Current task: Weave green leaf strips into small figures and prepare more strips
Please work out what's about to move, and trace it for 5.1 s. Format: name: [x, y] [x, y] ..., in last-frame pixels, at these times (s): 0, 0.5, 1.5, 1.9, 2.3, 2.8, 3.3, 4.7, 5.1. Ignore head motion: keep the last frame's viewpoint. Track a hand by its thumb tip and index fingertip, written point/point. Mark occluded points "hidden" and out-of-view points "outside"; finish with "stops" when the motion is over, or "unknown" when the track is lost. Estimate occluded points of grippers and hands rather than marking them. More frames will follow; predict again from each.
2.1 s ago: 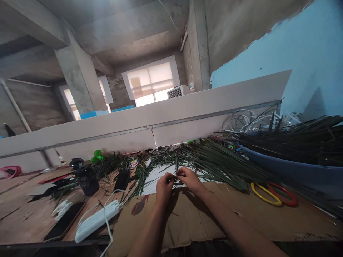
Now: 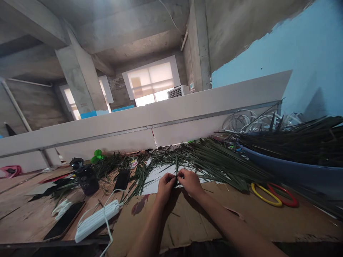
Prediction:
right hand: [180, 177]/[177, 177] [180, 177]/[177, 177] [179, 178]/[177, 178] [178, 178]/[177, 178] [178, 179]/[176, 179] [178, 178]/[176, 179] [179, 176]/[178, 176] [179, 172]/[179, 174] [180, 170]/[181, 172]

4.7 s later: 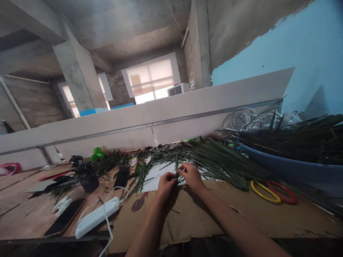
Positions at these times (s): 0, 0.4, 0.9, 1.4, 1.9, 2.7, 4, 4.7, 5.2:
left hand: [178, 180]/[177, 178] [177, 181]/[178, 179] [178, 177]/[179, 174] [178, 177]/[179, 175] [174, 172]/[174, 174] [170, 172]/[169, 170] [175, 177]/[175, 176] [173, 173]/[175, 173] [175, 173]/[172, 175]
right hand: [179, 170]/[179, 172] [180, 167]/[181, 169] [179, 168]/[179, 171] [179, 167]/[180, 170] [180, 164]/[180, 162] [178, 166]/[178, 168] [178, 168]/[179, 168] [176, 177]/[174, 176] [178, 178]/[175, 176]

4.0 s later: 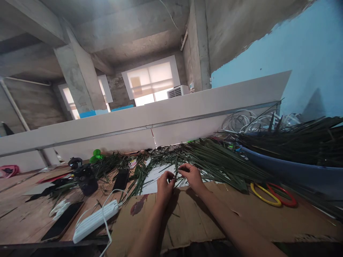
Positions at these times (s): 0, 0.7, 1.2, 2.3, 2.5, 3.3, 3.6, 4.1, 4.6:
right hand: [178, 170]/[179, 170] [176, 179]/[174, 179] [178, 181]/[175, 178] [178, 177]/[175, 177] [178, 177]/[175, 177] [177, 176]/[177, 174] [177, 177]/[174, 175] [176, 177]/[173, 175] [175, 180]/[171, 178]

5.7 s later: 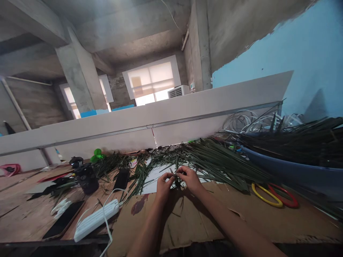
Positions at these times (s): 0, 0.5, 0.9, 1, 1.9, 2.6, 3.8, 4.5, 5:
left hand: [175, 177]/[175, 177] [177, 177]/[176, 178] [176, 176]/[175, 178] [176, 176]/[174, 178] [176, 177]/[173, 180] [175, 176]/[173, 178] [176, 178]/[177, 176] [178, 178]/[179, 180] [181, 182]/[183, 183]
right hand: [177, 174]/[177, 175] [176, 175]/[176, 174] [175, 174]/[174, 174] [175, 175]/[175, 174] [178, 178]/[175, 178] [178, 177]/[174, 177] [179, 173]/[177, 174] [180, 171]/[178, 172] [182, 168]/[182, 169]

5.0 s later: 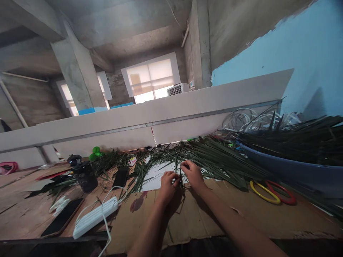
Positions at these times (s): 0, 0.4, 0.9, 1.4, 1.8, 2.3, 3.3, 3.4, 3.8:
left hand: [180, 179]/[182, 181] [178, 179]/[180, 180] [178, 180]/[180, 181] [166, 171]/[168, 168] [174, 175]/[173, 177] [178, 176]/[176, 179] [173, 173]/[172, 175] stops
right hand: [182, 166]/[181, 167] [182, 162]/[180, 164] [177, 170]/[179, 172] [179, 168]/[181, 170] [179, 169]/[179, 168] [174, 173]/[174, 173] [174, 177]/[173, 177] stops

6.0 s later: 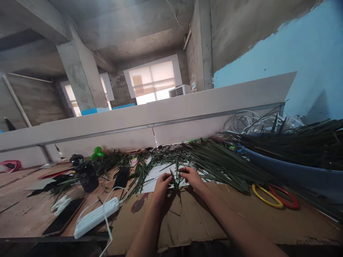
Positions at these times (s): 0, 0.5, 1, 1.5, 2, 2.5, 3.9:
woven green leaf figure: [176, 181] [177, 181] [180, 176] [179, 172] stops
left hand: [174, 177]/[172, 177] [173, 176]/[172, 177] [175, 182]/[177, 171] [178, 176]/[179, 177] stops
right hand: [178, 170]/[178, 171] [179, 169]/[179, 170] [183, 165]/[182, 166] [182, 165]/[182, 169] [181, 167]/[183, 169] [183, 166]/[184, 168] [183, 167]/[182, 165]

